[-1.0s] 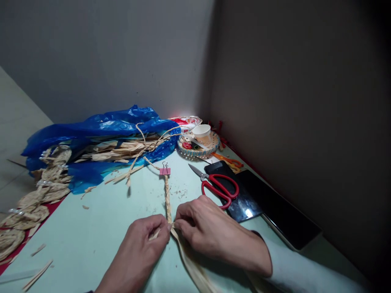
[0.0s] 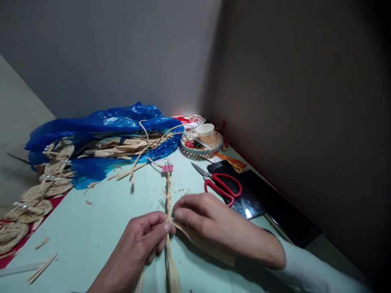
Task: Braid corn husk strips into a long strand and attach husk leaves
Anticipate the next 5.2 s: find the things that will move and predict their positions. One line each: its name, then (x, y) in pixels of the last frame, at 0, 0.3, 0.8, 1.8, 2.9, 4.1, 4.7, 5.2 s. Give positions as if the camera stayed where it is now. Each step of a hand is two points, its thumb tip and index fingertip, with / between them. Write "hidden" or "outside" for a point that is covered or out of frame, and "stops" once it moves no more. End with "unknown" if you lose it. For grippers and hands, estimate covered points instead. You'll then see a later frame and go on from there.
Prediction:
left hand: (176, 218)/(172, 236) (179, 225)/(173, 244) (166, 237)/(166, 256) (162, 225)/(171, 244) (178, 228)/(166, 244) (175, 231)/(181, 225) (172, 232)/(169, 253) (175, 234)/(177, 244)
right hand: (178, 210)/(177, 227) (173, 222)/(181, 241) (175, 224)/(183, 244) (175, 224)/(178, 244) (185, 233)/(192, 247) (169, 233)/(172, 251) (173, 230)/(176, 242) (174, 229)/(176, 239)

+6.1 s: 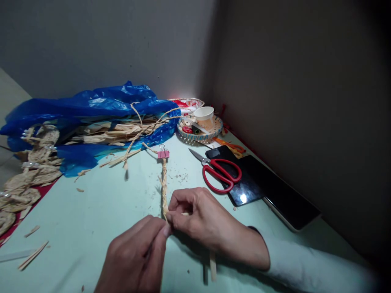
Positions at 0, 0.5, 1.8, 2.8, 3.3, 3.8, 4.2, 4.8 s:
left hand: (168, 227)/(168, 251) (172, 241)/(174, 252) (175, 214)/(171, 220) (160, 234)/(170, 236) (177, 219)/(168, 228) (176, 217)/(169, 237) (172, 214)/(164, 239) (173, 225)/(168, 240)
right hand: (170, 215)/(172, 223) (167, 223)/(171, 225) (175, 220)/(179, 229) (179, 219)/(186, 229) (181, 219)/(188, 229) (177, 221)/(191, 233) (173, 265)/(163, 251) (170, 219)/(171, 238)

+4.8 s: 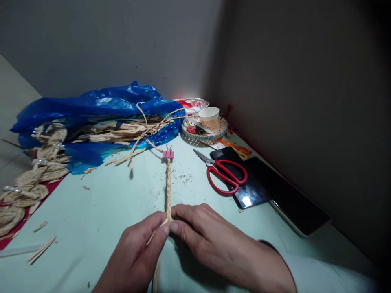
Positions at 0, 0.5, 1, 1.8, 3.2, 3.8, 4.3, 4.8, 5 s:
right hand: (175, 219)/(176, 238) (170, 219)/(178, 243) (170, 227)/(181, 244) (175, 232)/(167, 234) (169, 222)/(170, 243) (170, 226)/(171, 235) (177, 228)/(175, 240) (175, 229)/(173, 239) (176, 229)/(175, 235)

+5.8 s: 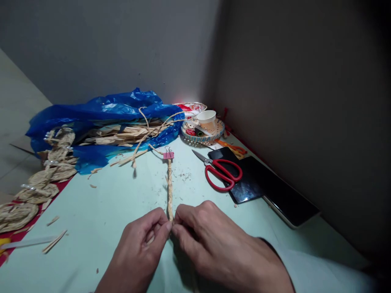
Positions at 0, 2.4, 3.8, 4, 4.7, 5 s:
braided corn husk strand: (170, 199) (169, 196) hidden hidden hidden (152, 161)
pink binder clip: (169, 155) (169, 155) (166, 154) (167, 156) (168, 146) (165, 115)
right hand: (176, 228)/(184, 241) (174, 228)/(174, 235) (165, 145)/(170, 151) (161, 151)/(166, 156) (162, 140)/(166, 147) (166, 105)/(164, 113)

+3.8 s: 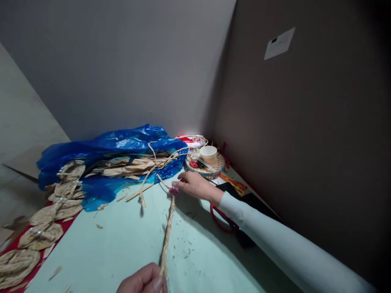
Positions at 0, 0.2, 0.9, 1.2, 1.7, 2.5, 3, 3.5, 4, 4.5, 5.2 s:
braided corn husk strand: hidden hidden hidden (166, 207) (183, 173) (174, 179) (174, 180) (175, 180) (174, 182) (173, 185) (167, 185)
pink binder clip: (173, 190) (173, 191) (176, 184) (180, 163) (190, 143) (178, 185) (178, 187) (180, 189) (178, 188) (178, 192) (173, 192)
right hand: (174, 184)/(177, 187) (168, 188)/(173, 192) (172, 180)/(174, 185) (183, 160)/(179, 163) (188, 141)/(187, 145) (177, 184)/(179, 188) (176, 185)/(178, 190) (177, 186)/(181, 192) (177, 186)/(177, 181) (187, 192)/(184, 186) (178, 187)/(176, 189)

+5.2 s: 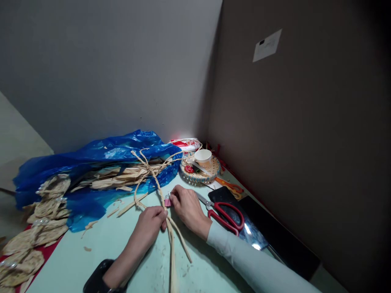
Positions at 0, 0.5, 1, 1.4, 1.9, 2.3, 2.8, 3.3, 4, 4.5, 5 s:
braided corn husk strand: (161, 195) (164, 194) (165, 196) (167, 197) (168, 198) (170, 200) (166, 197) (166, 194) (169, 195) stops
pink binder clip: (168, 202) (169, 202) (171, 201) (175, 200) (175, 200) (175, 200) (175, 200) (172, 199) (176, 205) (175, 200) (173, 200)
right hand: (173, 196)/(171, 198) (177, 197)/(175, 199) (177, 200)/(175, 199) (175, 217)/(173, 225) (180, 218)/(178, 230) (173, 229)/(172, 243) (178, 194)/(175, 193) (172, 192)/(170, 199) (176, 198)/(177, 203) (175, 197)/(173, 192) (171, 196)/(174, 195)

